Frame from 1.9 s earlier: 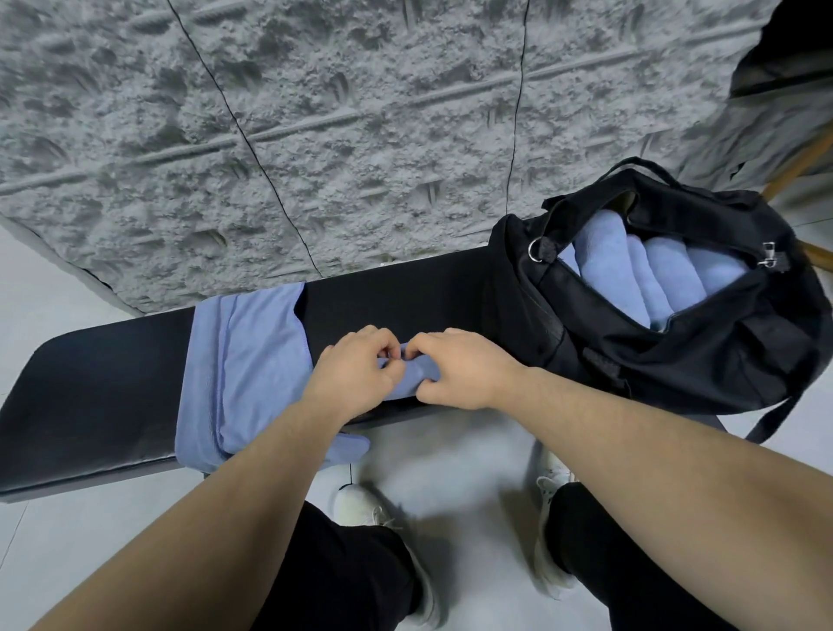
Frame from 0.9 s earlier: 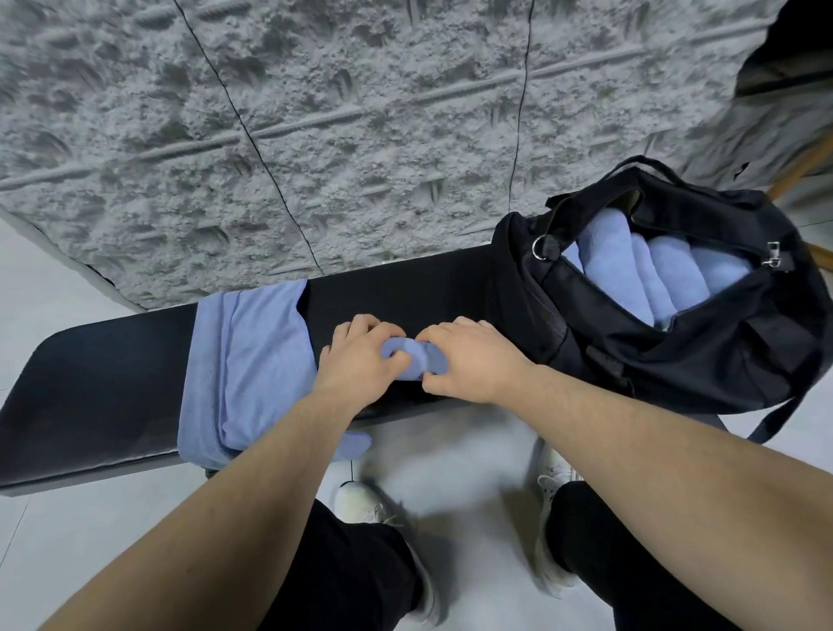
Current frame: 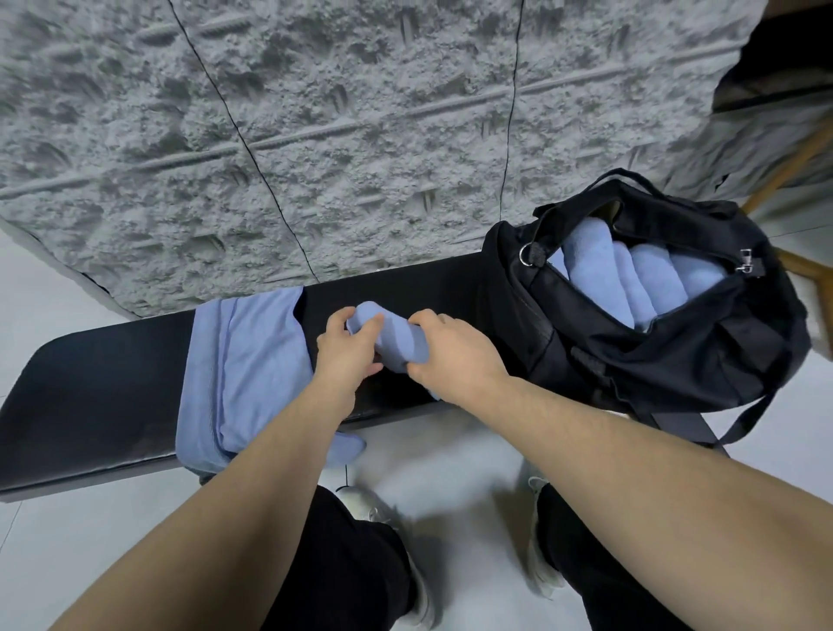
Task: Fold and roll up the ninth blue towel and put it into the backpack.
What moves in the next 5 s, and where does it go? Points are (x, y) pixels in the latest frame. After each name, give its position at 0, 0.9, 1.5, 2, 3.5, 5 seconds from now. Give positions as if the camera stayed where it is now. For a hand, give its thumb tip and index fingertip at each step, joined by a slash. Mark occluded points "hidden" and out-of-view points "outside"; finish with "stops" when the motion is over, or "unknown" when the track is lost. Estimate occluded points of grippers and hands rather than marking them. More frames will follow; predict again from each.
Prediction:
rolled blue towel: (401, 342) (536, 314) (693, 290) (648, 271) (647, 269) (647, 277)
left hand: (378, 314)/(353, 306) (511, 277)/(490, 250) (645, 302)/(668, 297) (680, 365)/(678, 362) (678, 339)/(679, 307) (382, 349)/(392, 327)
right hand: (409, 358)/(412, 320) (532, 273)/(526, 252) (690, 251)/(676, 239) (647, 237)/(640, 237) (654, 270)/(646, 268) (415, 285)/(400, 305)

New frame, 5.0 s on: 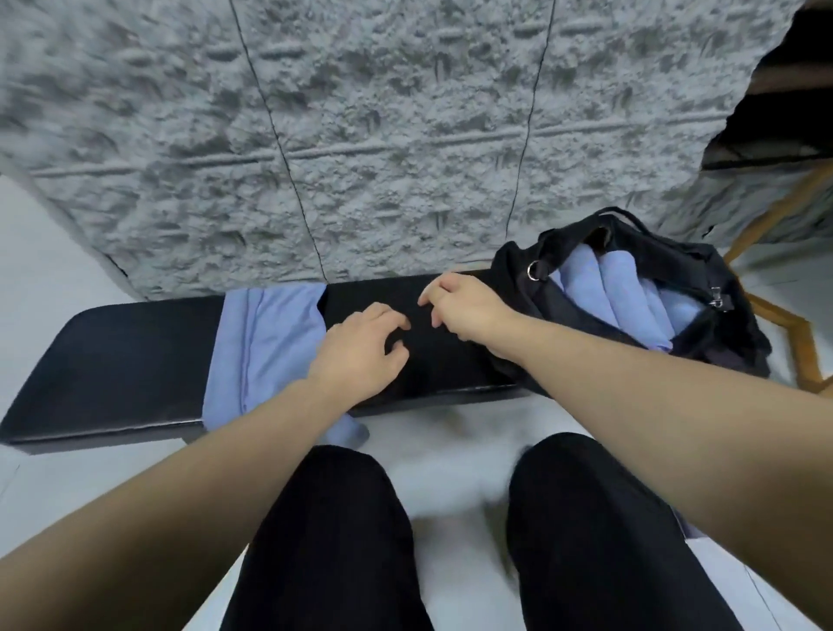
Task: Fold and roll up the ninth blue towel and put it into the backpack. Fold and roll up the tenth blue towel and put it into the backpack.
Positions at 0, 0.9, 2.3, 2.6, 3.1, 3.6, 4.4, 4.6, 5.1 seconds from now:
loose blue towel: (267, 351) (278, 365) (388, 346) (384, 347) (375, 350) (371, 345) (390, 336) stops
left hand: (401, 340)/(409, 323) (241, 372)/(232, 359) (305, 317)/(276, 304) (307, 310)/(291, 298) (279, 336)/(278, 312) (352, 435)/(363, 410) (358, 319)/(352, 334) (369, 331)/(360, 346) (327, 337)/(352, 323)
right hand: (435, 287)/(420, 302) (319, 364)/(329, 369) (462, 298)/(457, 307) (437, 309)/(442, 317) (429, 322)/(440, 325) (417, 370)/(404, 358) (368, 388)/(378, 371) (386, 369)/(385, 376) (407, 320)/(426, 334)

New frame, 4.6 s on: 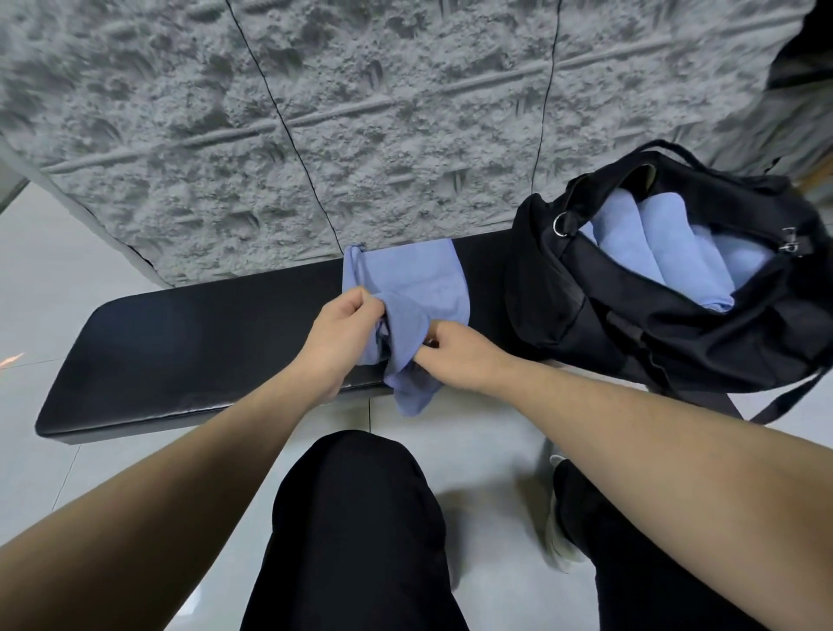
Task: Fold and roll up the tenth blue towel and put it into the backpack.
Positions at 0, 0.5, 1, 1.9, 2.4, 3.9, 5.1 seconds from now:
loose blue towel: (407, 310) (400, 308) (403, 305) (427, 305) (432, 320) (434, 326) (450, 330)
left hand: (379, 305)/(370, 322) (334, 314)/(359, 297) (375, 325)/(319, 327) (402, 375)/(380, 367) (376, 373)/(370, 359) (371, 285)/(364, 304) (412, 231)/(418, 247)
right hand: (401, 346)/(400, 354) (420, 290)/(442, 306) (476, 341)/(490, 339) (471, 343)/(484, 343) (457, 380)/(486, 367) (460, 305)/(475, 297) (466, 233)/(478, 225)

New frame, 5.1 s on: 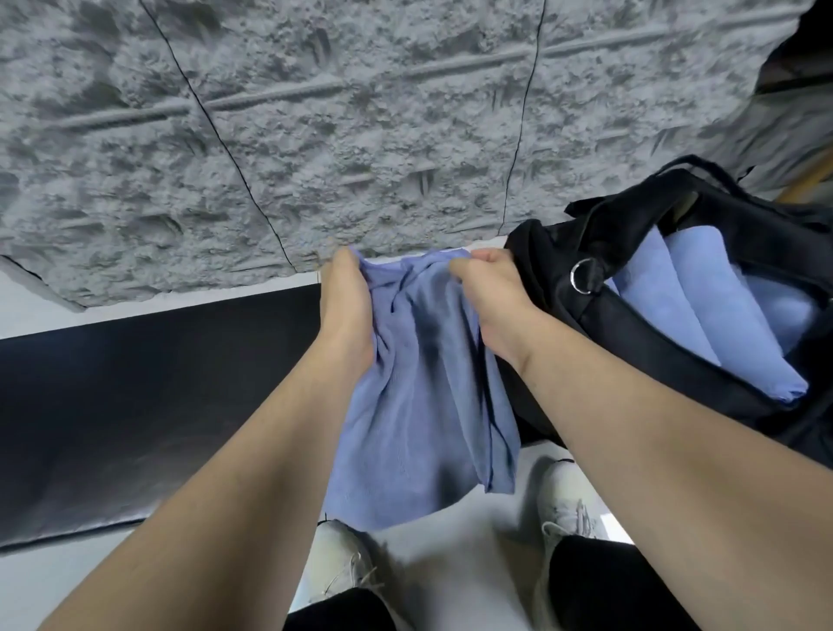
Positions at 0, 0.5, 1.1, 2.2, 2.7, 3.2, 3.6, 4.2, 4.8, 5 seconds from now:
loose blue towel: (422, 385) (427, 388) (405, 395) (410, 394) (411, 395) (411, 400) (406, 398) (417, 391) (414, 393) (409, 394)
left hand: (370, 264)/(380, 279) (386, 306)/(398, 301) (346, 298)/(350, 304) (351, 297)/(351, 304) (374, 315)/(370, 308) (374, 313)/(378, 304) (344, 296)/(357, 279) (383, 323)/(365, 316) (371, 322)/(370, 331) (331, 290)/(326, 309)
right hand: (443, 270)/(458, 258) (461, 265)/(463, 265) (432, 311)/(430, 292) (447, 279)/(455, 284) (435, 289)/(441, 291) (405, 302)/(382, 319) (403, 299)/(424, 320) (439, 278)/(466, 287) stops

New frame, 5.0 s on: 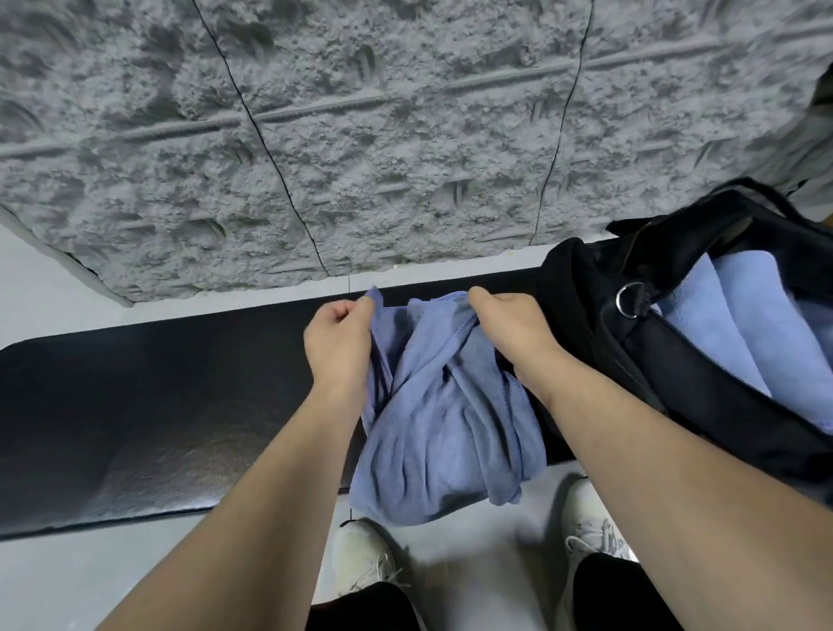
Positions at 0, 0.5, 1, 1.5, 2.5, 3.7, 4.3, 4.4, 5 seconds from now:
loose blue towel: (445, 407) (450, 415) (453, 414) (453, 417) (383, 425) (291, 156) (352, 352) (353, 353) (352, 442)
left hand: (372, 301)/(368, 319) (434, 315)/(432, 313) (437, 312)/(432, 294) (426, 301)/(422, 307) (216, 306)/(234, 321) outside (214, 379)/(209, 397) (208, 382)/(206, 398) (221, 460)/(211, 484)
right hand: (473, 297)/(502, 308) (448, 303)/(453, 314) (443, 301)/(448, 328) (440, 322)/(415, 328) (525, 331)/(511, 311) outside (491, 338)/(492, 343) (495, 342)/(493, 348) (521, 435)/(510, 446)

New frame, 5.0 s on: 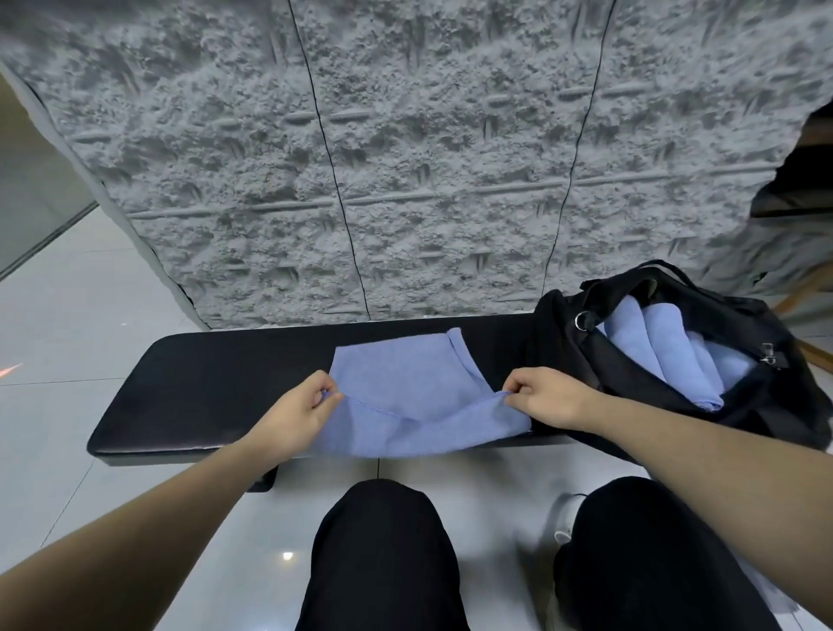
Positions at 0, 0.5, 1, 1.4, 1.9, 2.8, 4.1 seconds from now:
loose blue towel: (410, 394) (411, 409) (406, 408) (410, 405) (408, 401) (409, 402) (395, 406)
left hand: (337, 393)/(331, 404) (331, 390)/(330, 402) (327, 402)/(325, 401) (414, 359)/(421, 353) (427, 367)/(430, 359) (430, 369)/(433, 363) (348, 386)/(331, 383)
right hand: (513, 397)/(506, 404) (499, 391)/(499, 396) (478, 385)/(482, 387) (452, 348)/(436, 331) (458, 344)/(453, 336) (454, 352)/(458, 343) (331, 372)/(350, 380)

